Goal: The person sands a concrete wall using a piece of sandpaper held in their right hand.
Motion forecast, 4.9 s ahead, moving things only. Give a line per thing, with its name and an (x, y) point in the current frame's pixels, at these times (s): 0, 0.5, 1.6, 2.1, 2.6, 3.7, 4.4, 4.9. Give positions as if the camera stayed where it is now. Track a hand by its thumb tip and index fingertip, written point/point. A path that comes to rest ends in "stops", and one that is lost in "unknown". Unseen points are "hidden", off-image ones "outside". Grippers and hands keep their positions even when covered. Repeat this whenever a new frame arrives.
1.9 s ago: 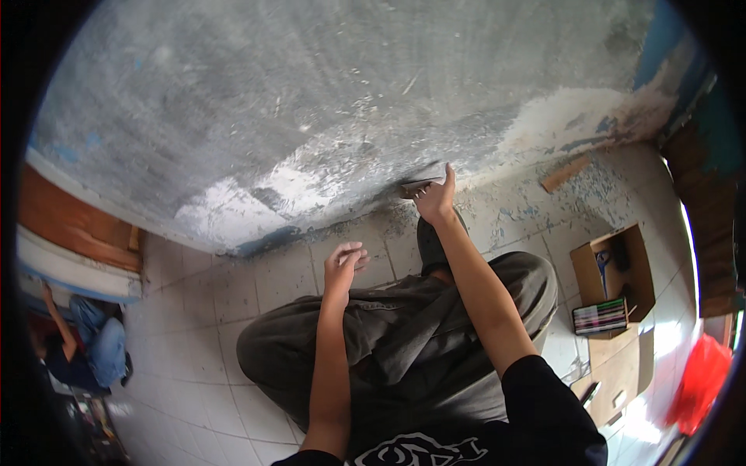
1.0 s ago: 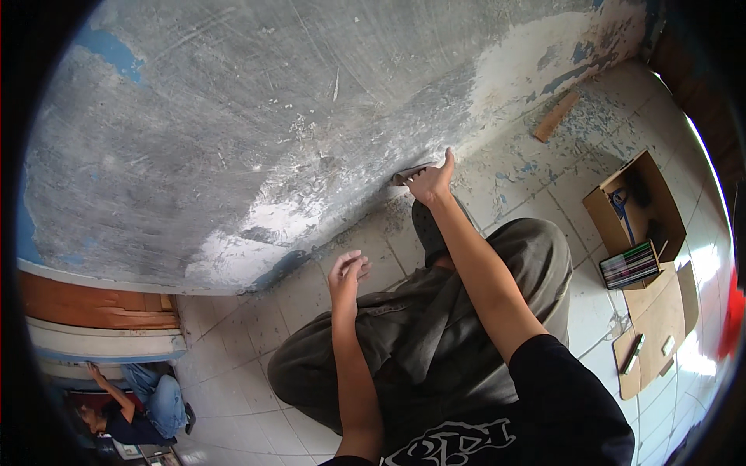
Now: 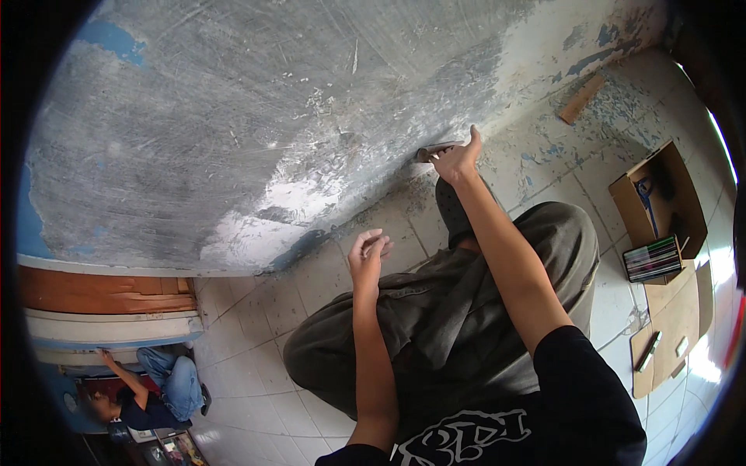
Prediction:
folded gray-brown sandpaper: (437, 150) (429, 147) hidden (427, 151) (434, 153) (412, 163) stops
left hand: (380, 239)/(380, 232) (381, 239)/(379, 231) (387, 236)/(378, 226) (389, 238)/(375, 225) (393, 234)/(385, 222) stops

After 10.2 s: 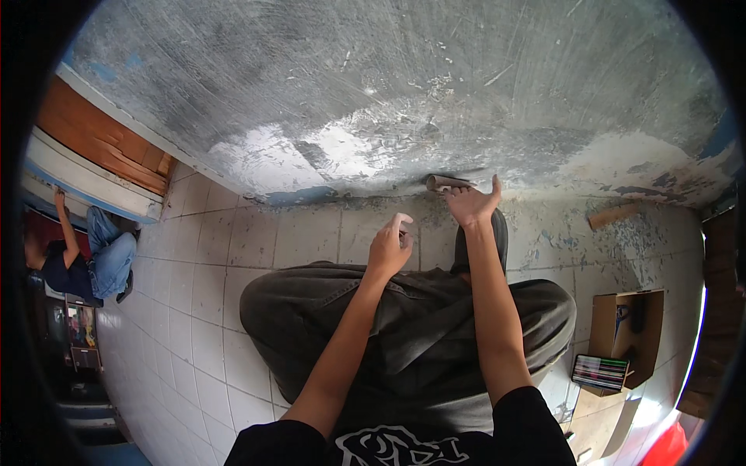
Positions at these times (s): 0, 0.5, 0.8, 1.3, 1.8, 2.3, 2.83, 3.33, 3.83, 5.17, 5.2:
right hand: (498, 177)/(463, 182) (499, 172)/(465, 175) (507, 173)/(468, 174) (510, 174)/(470, 172) (509, 174)/(469, 171) (510, 179)/(474, 182) (508, 177)/(471, 179) (511, 176)/(475, 177) (503, 174)/(468, 174) (479, 168)/(464, 173) (476, 170)/(464, 174)

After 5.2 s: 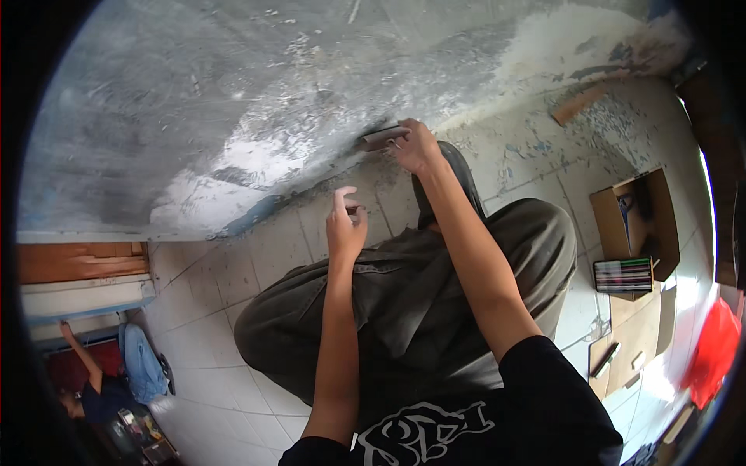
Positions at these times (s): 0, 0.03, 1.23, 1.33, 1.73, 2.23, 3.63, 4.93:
folded gray-brown sandpaper: (385, 137) (386, 136) (379, 199) (377, 199) (379, 197) (363, 179) (316, 290) (464, 111)
left hand: (359, 206)/(352, 189) (362, 206)/(354, 189) (363, 192)/(356, 186) (362, 191)/(352, 187) (361, 190)/(351, 189) (357, 182)/(349, 183) (283, 276)/(288, 243) (369, 218)/(372, 215)
right hand: (408, 110)/(399, 122) (407, 114)/(400, 122) (391, 191)/(385, 171) (390, 192)/(384, 171) (394, 192)/(388, 170) (395, 186)/(389, 170) (325, 360)/(291, 297) (460, 103)/(459, 102)

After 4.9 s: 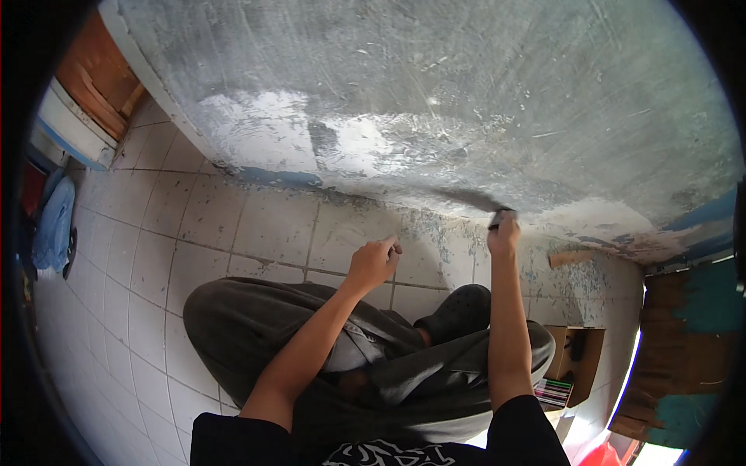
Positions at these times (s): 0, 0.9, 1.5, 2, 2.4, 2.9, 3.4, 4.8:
folded gray-brown sandpaper: (499, 218) (483, 214) (483, 213) (476, 213) (471, 214) (459, 213) (460, 209) (466, 211)
right hand: (501, 210)/(500, 209) (490, 207)/(486, 203) (487, 205)/(485, 200) (484, 208)/(481, 202) (478, 210)/(476, 203) (454, 211)/(460, 213) (448, 210)/(454, 210) (453, 214)/(460, 207)

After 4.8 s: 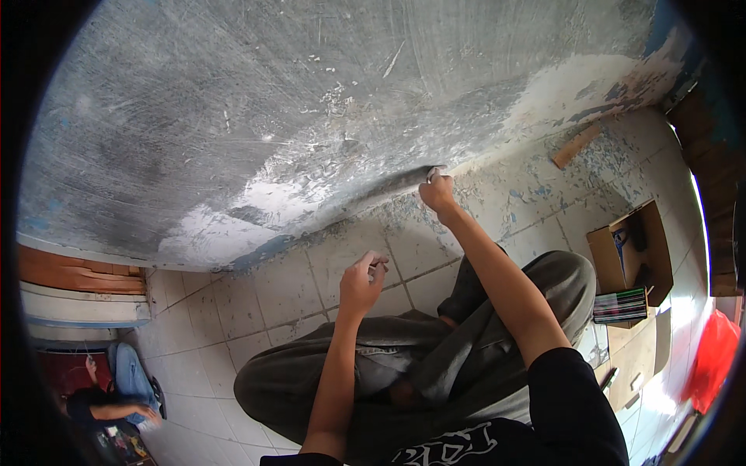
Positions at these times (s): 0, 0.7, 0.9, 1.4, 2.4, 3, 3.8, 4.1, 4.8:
folded gray-brown sandpaper: (432, 175) (421, 174) (417, 176) (418, 176) (419, 175) stops
right hand: (420, 187)/(427, 174) (410, 188)/(417, 178) (410, 191)/(414, 179) (410, 186)/(412, 185) (407, 186)/(410, 184) (405, 186)/(410, 183) (407, 182)/(410, 185) (407, 187)/(411, 185) (411, 183)/(416, 178)

